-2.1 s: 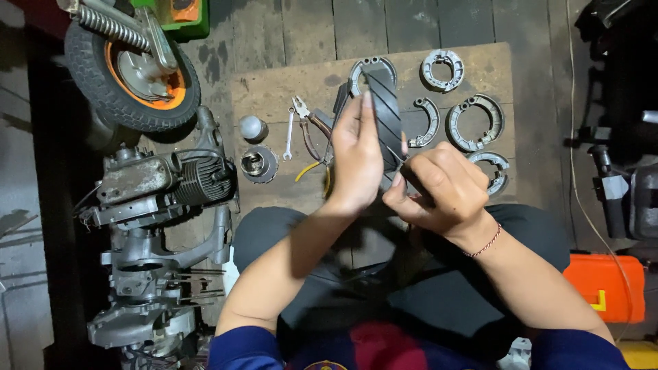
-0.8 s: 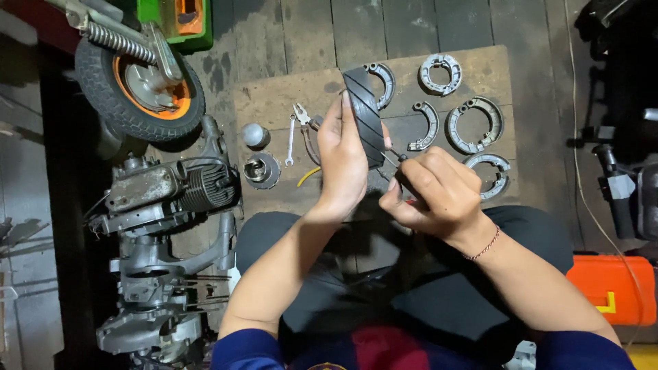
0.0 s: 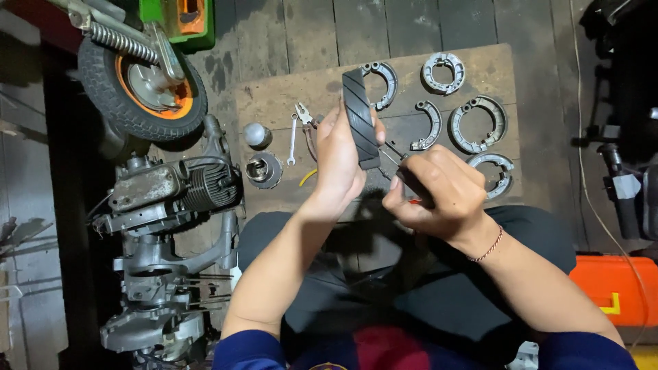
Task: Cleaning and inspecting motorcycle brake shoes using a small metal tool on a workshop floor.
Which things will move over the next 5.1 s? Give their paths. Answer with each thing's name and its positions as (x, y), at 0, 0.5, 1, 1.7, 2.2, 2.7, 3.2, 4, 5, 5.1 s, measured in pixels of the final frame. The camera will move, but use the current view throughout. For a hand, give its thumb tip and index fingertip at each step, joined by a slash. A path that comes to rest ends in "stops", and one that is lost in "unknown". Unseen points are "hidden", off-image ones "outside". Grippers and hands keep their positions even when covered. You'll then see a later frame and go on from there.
large brake shoe with grooved black lining: (360, 118) (371, 121) (372, 121) (381, 120) (388, 122) (370, 119) (377, 123) (379, 126) (351, 111) (358, 115)
left hand: (339, 90)/(367, 118) (350, 97)/(373, 117) (354, 102)/(376, 118) (357, 107)/(380, 118) (369, 108)/(387, 117) (347, 104)/(375, 115) (347, 105)/(375, 114) (353, 106)/(380, 119) (330, 84)/(358, 109) (337, 86)/(363, 114)
right hand: (398, 172)/(404, 166) (400, 173)/(404, 167) (400, 174)/(406, 168) (402, 176)/(408, 170) (402, 176)/(408, 169) (401, 175)/(406, 171) (402, 176)/(406, 170) (404, 175)/(407, 169) (411, 178)/(413, 171) (410, 176)/(412, 171)

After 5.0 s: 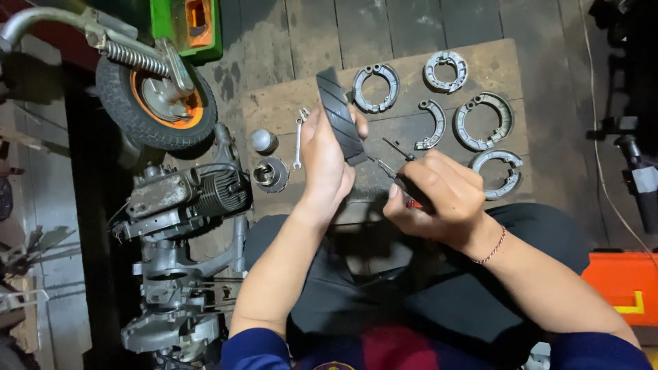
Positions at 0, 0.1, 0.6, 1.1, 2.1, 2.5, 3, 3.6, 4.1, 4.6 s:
large brake shoe with grooved black lining: (340, 116) (347, 119) (357, 129) (351, 126) (344, 119) (345, 120) (347, 118) (349, 121) (347, 110) (361, 116)
small metal pick with dark handle: (404, 183) (405, 182) (405, 186) (410, 181) (378, 206) (378, 212) (372, 210) (379, 209) (378, 215) (446, 159)
left hand: (319, 91)/(347, 113) (325, 93)/(353, 118) (336, 101)/(361, 126) (339, 98)/(356, 121) (318, 95)/(340, 98) (320, 94)/(344, 98) (322, 95)/(344, 98) (322, 96)/(345, 100) (319, 91)/(345, 97) (342, 93)/(369, 102)
right hand: (397, 178)/(400, 172) (396, 176)/(399, 171) (393, 177)/(395, 172) (401, 172)/(403, 169) (379, 196)/(385, 199) (380, 203)/(387, 208) (376, 208)/(385, 207) (376, 207)/(386, 205) (382, 209)/(387, 212) (444, 166)/(455, 141)

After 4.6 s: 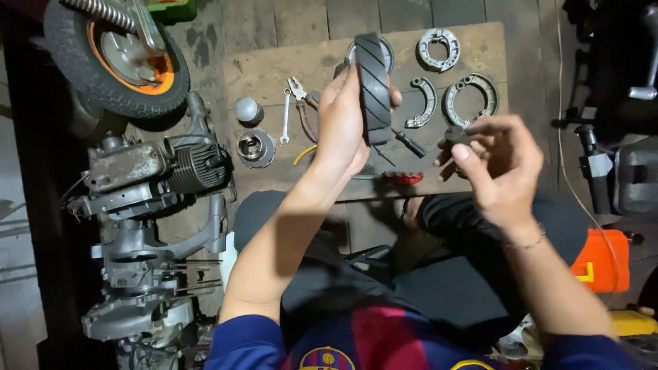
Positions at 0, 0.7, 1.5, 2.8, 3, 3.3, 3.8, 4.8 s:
large brake shoe with grooved black lining: (375, 89) (387, 99) (385, 105) (373, 98) (378, 99) (384, 100) (387, 98) (388, 86)
small metal pick with dark handle: (460, 141) (441, 162) (426, 163) (437, 173) (433, 172) (432, 171) (426, 164) (425, 169)
left hand: (357, 61)/(384, 75) (366, 63)/(389, 87) (368, 70)/(391, 95) (351, 72)/(375, 87) (355, 70)/(380, 88) (361, 76)/(385, 95) (360, 76)/(383, 78) (371, 76)/(389, 87)
right hand: (457, 148)/(472, 123) (422, 152)/(430, 139) (410, 151)/(416, 143) (417, 155)/(421, 152) stops

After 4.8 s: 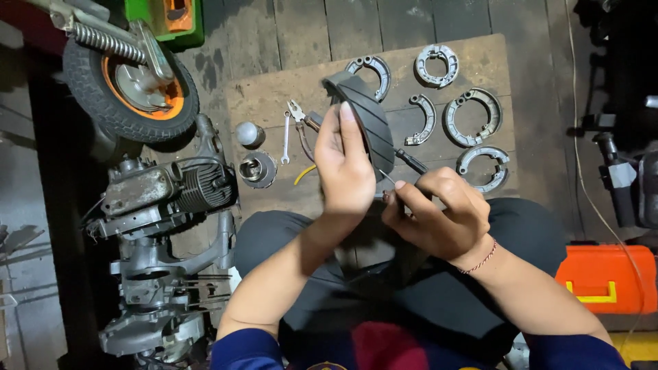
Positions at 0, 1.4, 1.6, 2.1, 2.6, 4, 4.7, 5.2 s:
large brake shoe with grooved black lining: (370, 121) (376, 105) (381, 109) (394, 115) (400, 132) (374, 110) (386, 124) (387, 124)
small metal pick with dark handle: (407, 199) (444, 191) (439, 191) (447, 186) (461, 193) (456, 188) (443, 195) (453, 198)
left hand: (352, 114)/(371, 122) (386, 127)/(369, 121) (399, 131)/(378, 129) (413, 138)/(395, 143) (415, 151)/(399, 151) (347, 92)/(410, 121) (359, 94)/(421, 130) (366, 104)/(433, 126)
right hand: (397, 189)/(396, 184) (419, 177)/(437, 166) (415, 172)/(430, 162) (426, 169)/(442, 159) (440, 180)/(456, 166) (433, 170)/(446, 161) (420, 179)/(433, 171) (420, 190)/(440, 172)

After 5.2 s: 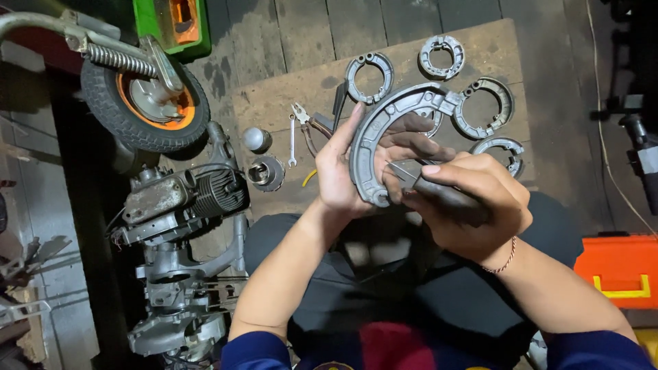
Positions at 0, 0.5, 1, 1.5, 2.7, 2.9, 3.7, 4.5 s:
large brake shoe with grooved black lining: (378, 121) (380, 125) (385, 129) (387, 127) (391, 133) (395, 134) (371, 127) (383, 131)
small metal pick with dark handle: (442, 195) (424, 212) (421, 213) (424, 208) (454, 188) (457, 183) (508, 150) (476, 151)
left hand: (355, 103)/(426, 121) (358, 109)/(429, 128) (366, 116)/(425, 120) (368, 116)/(428, 127) (370, 130)/(427, 131) (368, 131)/(428, 135) (335, 110)/(415, 127) (363, 128)/(398, 145)
right hand: (408, 189)/(427, 169) (397, 208)/(410, 186) (394, 209)/(407, 185) (398, 205)/(411, 179) (425, 178)/(454, 156) (436, 175)/(463, 150) (483, 145)/(514, 126) (450, 140)/(469, 126)

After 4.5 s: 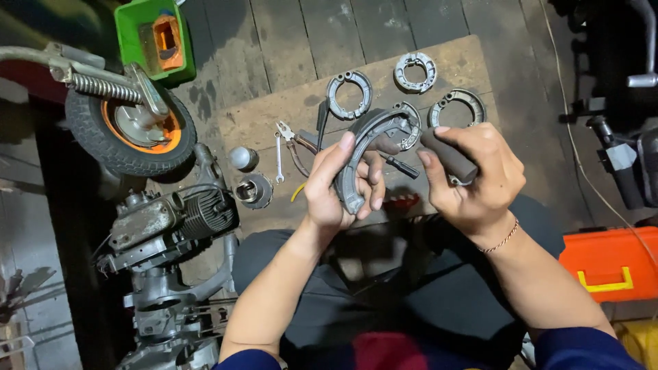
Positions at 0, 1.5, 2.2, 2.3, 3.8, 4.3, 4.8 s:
large brake shoe with grooved black lining: (362, 142) (396, 141) (401, 146) (400, 144) stops
small metal pick with dark handle: (447, 155) (456, 142) (437, 155) (429, 155) (422, 159) (420, 159) (417, 167)
left hand: (343, 139)/(377, 154) (387, 174)/(375, 136) (388, 175)/(383, 136) (387, 175)/(384, 135) (380, 172)/(388, 135) (381, 171)/(390, 137) (385, 166)/(389, 136)
right hand: (423, 146)/(439, 132) (427, 137)/(440, 124) (410, 147)/(421, 135) (407, 148)/(418, 134) (401, 153)/(409, 136) (400, 153)/(410, 137) (403, 159)/(410, 145)

